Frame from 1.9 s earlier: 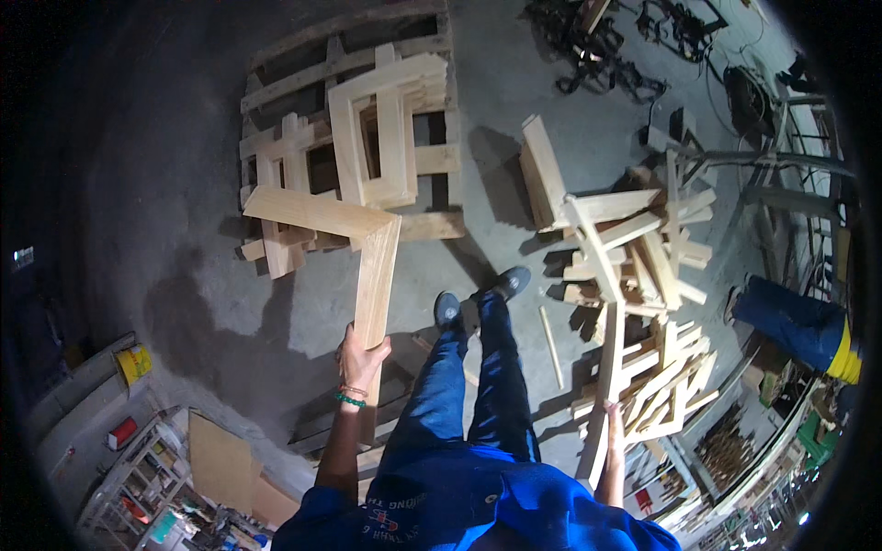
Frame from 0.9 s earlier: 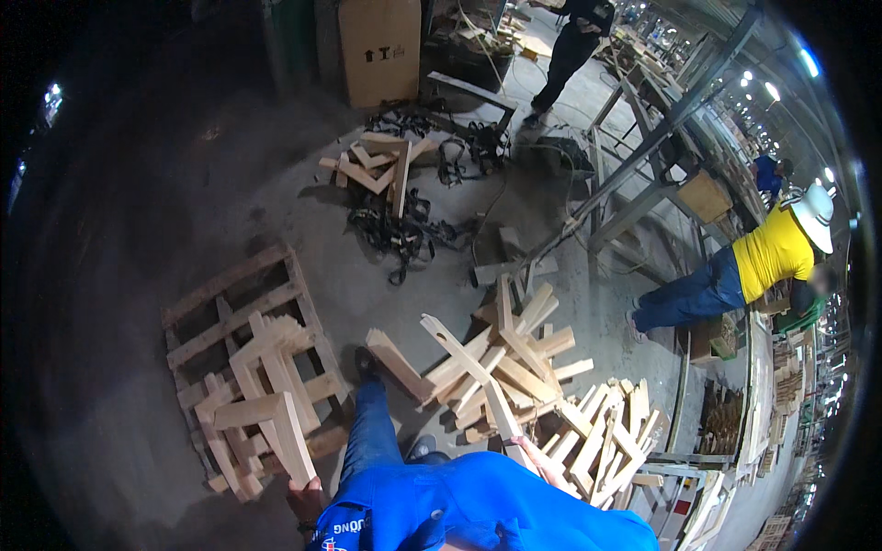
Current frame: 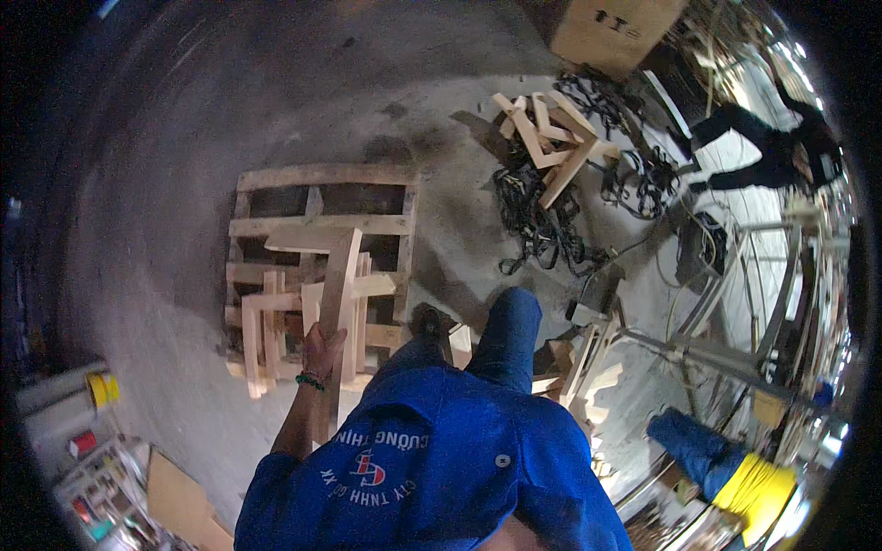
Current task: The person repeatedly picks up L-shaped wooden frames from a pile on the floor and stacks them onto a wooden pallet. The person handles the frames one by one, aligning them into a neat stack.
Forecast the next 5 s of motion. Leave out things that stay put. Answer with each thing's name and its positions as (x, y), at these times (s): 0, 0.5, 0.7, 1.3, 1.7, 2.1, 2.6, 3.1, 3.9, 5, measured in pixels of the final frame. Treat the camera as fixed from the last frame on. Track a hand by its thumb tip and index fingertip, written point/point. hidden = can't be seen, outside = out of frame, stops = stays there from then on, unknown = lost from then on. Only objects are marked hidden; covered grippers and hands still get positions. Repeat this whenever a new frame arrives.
L-shaped wooden frame: (339, 275) (385, 269) (402, 264) (430, 216) (436, 175) (422, 149) (409, 163) (394, 154) (387, 206) (378, 207)
L-shaped wooden frame: (552, 338) (561, 246) (562, 173) (389, 64) (330, 145) (334, 167) (342, 203) (351, 204) stops
small metal knife: hidden hidden hidden hidden (361, 109) (361, 124) (353, 169) (350, 131) (374, 146) (416, 147)
left hand: (343, 332)/(330, 326) (404, 306)/(385, 316) (427, 297)/(409, 313) (471, 247)/(457, 266) (486, 165)/(485, 192) (466, 132)/(464, 155) (447, 141)/(445, 162) (421, 172)/(401, 178) (405, 197)/(389, 204) (516, 248)/(521, 243)
right hand: (590, 394)/(574, 399) (603, 220)/(599, 232) (587, 153)/(589, 164) (455, 50)/(459, 48) (375, 108)/(362, 110) (372, 130)/(357, 136) (359, 164)/(344, 172) (358, 136)/(362, 137) (379, 151)/(382, 149) (418, 171)/(418, 173)

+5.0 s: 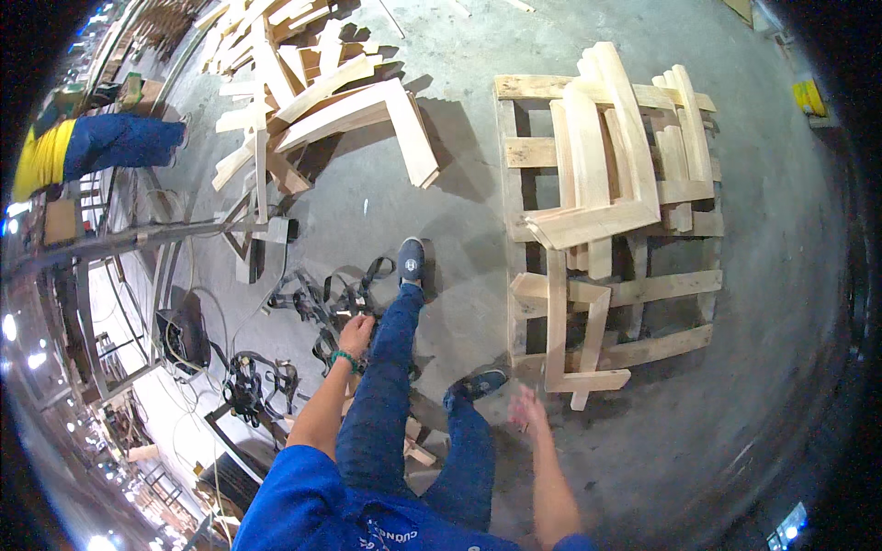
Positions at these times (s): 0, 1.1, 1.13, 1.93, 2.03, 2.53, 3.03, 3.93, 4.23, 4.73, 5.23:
L-shaped wooden frame with dark knot: (369, 102) (364, 101) (350, 97) (329, 129) (338, 135) (366, 144) (372, 150) (378, 137) (372, 114) (378, 114) (356, 112)
L-shaped wooden frame: (259, 145) (259, 145) (259, 145) (259, 145) (259, 145) (259, 145) (259, 145) (259, 145) (259, 145) (259, 145) (275, 125)
small metal knife: (526, 420) (468, 166) (469, 163) (441, 127) (443, 124) (452, 114) (460, 124) (460, 109) (455, 121) (449, 134) (405, 106)
left hand: (374, 315)/(370, 319) (388, 142)/(361, 133) (380, 148)/(355, 139) (273, 194)/(308, 168) (278, 195)/(313, 169) (340, 160)/(346, 179) (334, 167)/(337, 177) (395, 137)/(389, 131) (424, 97)/(403, 120) (386, 116)/(378, 117) (270, 103)/(264, 113)
right hand: (521, 391)/(521, 384) (437, 164)/(433, 170) (442, 165)/(438, 172) (428, 125)/(418, 137) (426, 116)/(420, 128) (436, 107)/(433, 118) (445, 116)/(440, 127) (434, 119)/(433, 141) (425, 175)/(445, 136) (441, 146)/(447, 137) (414, 111)/(419, 111)

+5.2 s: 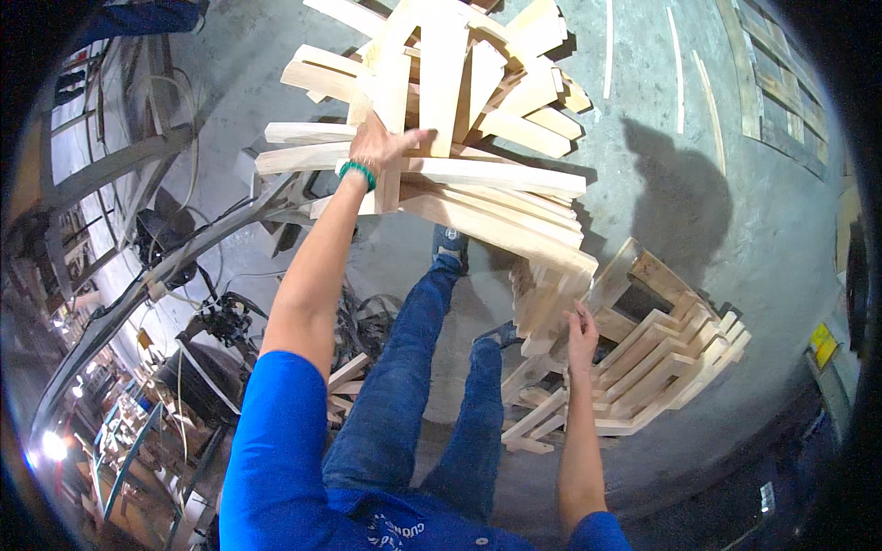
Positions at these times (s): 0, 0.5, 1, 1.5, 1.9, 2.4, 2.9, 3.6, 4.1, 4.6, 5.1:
L-shaped wooden frame: (390, 117) (314, 184) (285, 292) (503, 208) (636, 365) (603, 431) (562, 473) (504, 498) (489, 486) (543, 446) (558, 422)
L-shaped wooden frame: (475, 174) (475, 174) (475, 174) (475, 174) (518, 167) (355, 234) (427, 430) (414, 450) (437, 464) (496, 474) (522, 495)
small metal knife: (572, 290) (563, 254) (380, 301) (572, 330) hidden hidden hidden (504, 514) (484, 500) (539, 456) (548, 429)
left hand: (414, 126)/(389, 118) (320, 169)/(327, 167) (209, 190)/(262, 187) (410, 165)/(416, 160) (488, 197)/(506, 164) (370, 236)/(344, 209) (417, 426)/(422, 403) (387, 450)/(384, 433) (413, 465)/(415, 451) (478, 473)/(481, 462) (516, 495)/(521, 479)
right hand: (575, 312)/(577, 300) (541, 256)/(536, 248) (376, 355)/(362, 276) (537, 342)/(551, 304) (632, 418)/(612, 377) (607, 470)/(600, 437) (544, 507)/(541, 488) (498, 522)/(492, 501) (481, 504)/(473, 492) (538, 460)/(530, 449) (541, 430)/(554, 429)

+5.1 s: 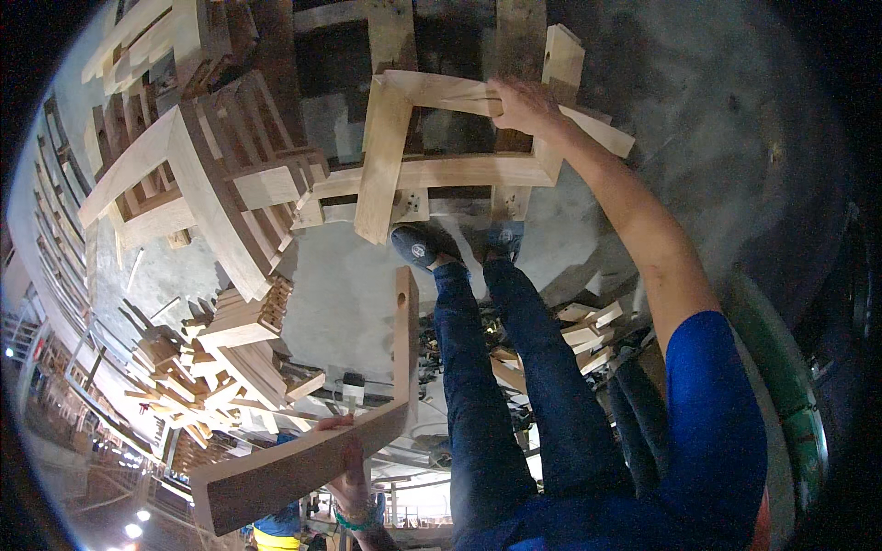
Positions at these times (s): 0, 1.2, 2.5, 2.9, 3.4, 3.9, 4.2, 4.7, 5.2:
L-shaped wooden frame: (331, 452) (478, 187) (498, 171) stops
L-shaped wooden frame: hidden hidden (264, 406) (265, 405) (228, 445) (218, 433) (220, 439) (305, 482) (548, 171)
L-shaped wooden frame: hidden hidden (247, 356) (247, 356) (247, 356) (254, 361) (244, 383) (203, 465) (198, 455)
small metal knife: (489, 96) hidden (374, 350) (292, 406) (261, 411) (227, 415) (245, 440) (343, 361) (599, 155)
left hand: (358, 447)/(332, 421) (427, 178)/(442, 179) (319, 419)/(312, 416) (292, 402)/(280, 405) (267, 462)/(262, 453) (261, 390)/(259, 384) (259, 410)/(255, 411) (242, 505)/(229, 495) (237, 484)/(232, 461)
right hand: (493, 120)/(490, 76) (564, 153)/(582, 130) (383, 367)/(386, 358) (301, 419)/(306, 411) (261, 458)/(258, 434) (237, 453)/(242, 411) (247, 450)/(250, 418) (346, 486)/(358, 454) (557, 199)/(572, 156)

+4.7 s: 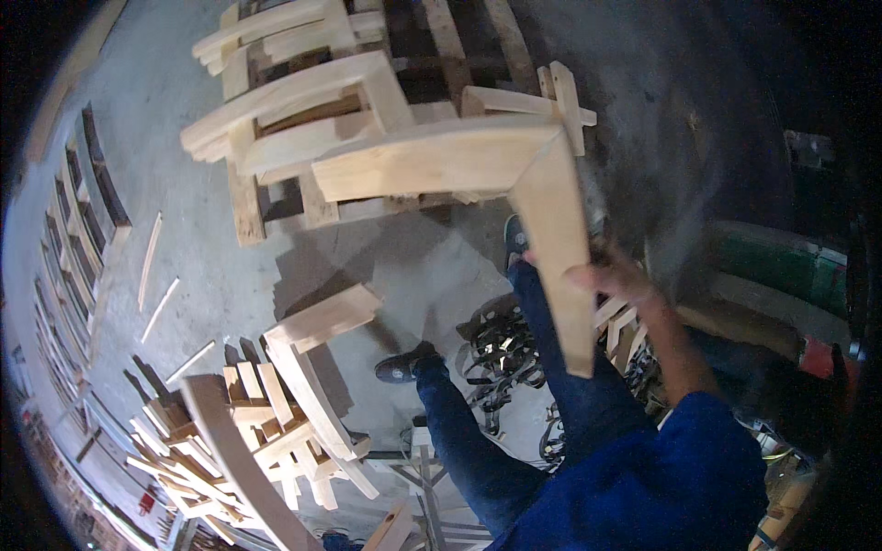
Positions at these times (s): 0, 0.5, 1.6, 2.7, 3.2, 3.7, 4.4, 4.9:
L-shaped wooden frame: (554, 220) (579, 98) (520, 99) (519, 101) (509, 106) (520, 95) hidden hidden
L-shaped wooden frame: (262, 496) (374, 277) (508, 145) (541, 168) (534, 159) (534, 145) hidden hidden
L-shaped wooden frame: hidden hidden hidden hidden hidden hidden (341, 453) (331, 437)
small metal knife: (522, 190) (593, 95) hidden hidden (540, 106) (560, 90) (345, 385) (283, 421)
left hand: outside (419, 354)/(390, 354) (552, 172)/(516, 175) (522, 166)/(514, 172) (482, 140)/(485, 149) (470, 200)/(447, 218) (356, 467)/(352, 474) (334, 445)/(338, 456)
right hand: (572, 271)/(560, 260) (588, 108)/(581, 108) (531, 113)/(520, 91) (588, 122)/(597, 105) (544, 111)/(533, 88) (553, 105)/(547, 88) (358, 399)/(353, 392) (297, 440)/(284, 418)

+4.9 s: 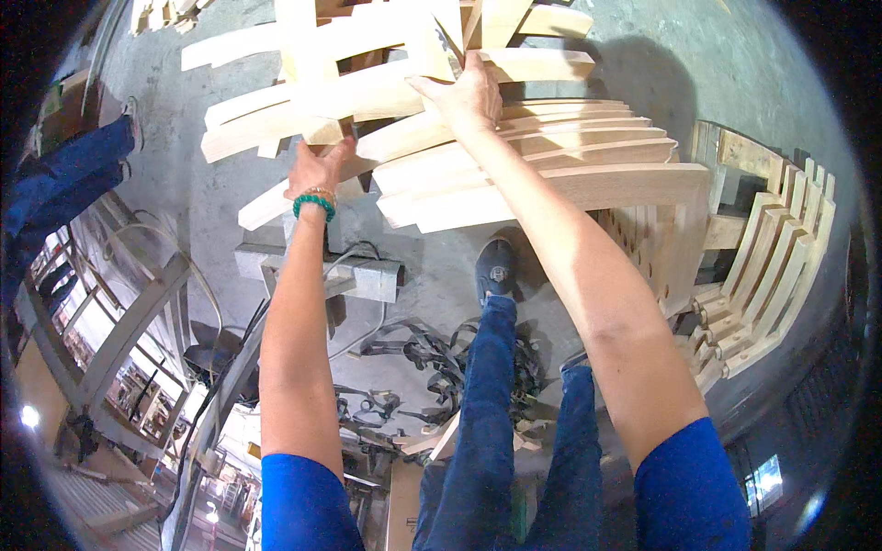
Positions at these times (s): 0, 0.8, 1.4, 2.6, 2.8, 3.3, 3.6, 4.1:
L-shaped wooden frame: (372, 149) hidden (735, 396) (701, 379) (701, 379) (701, 379) (701, 379) hidden
L-shaped wooden frame: (434, 55) (745, 297) (597, 487) (675, 434) (684, 417) (696, 402) stops
small metal knife: (452, 58) (785, 296) (621, 504) (683, 428) (682, 417) (682, 390) (682, 359) (657, 222)
left hand: (344, 150)/(302, 151) (82, 271)/(64, 250) (725, 395)/(731, 374) (710, 401)/(707, 381) (713, 375)/(711, 353) (704, 371)/(704, 355) (646, 374)/(641, 359) (318, 162)/(288, 132)
right hand: (394, 82)/(450, 58) (778, 309)/(794, 278) (623, 496)/(618, 495) (687, 424)/(677, 417) (683, 416)/(675, 414) (671, 408)/(670, 403) (661, 427)/(656, 422) (625, 243)/(615, 218)

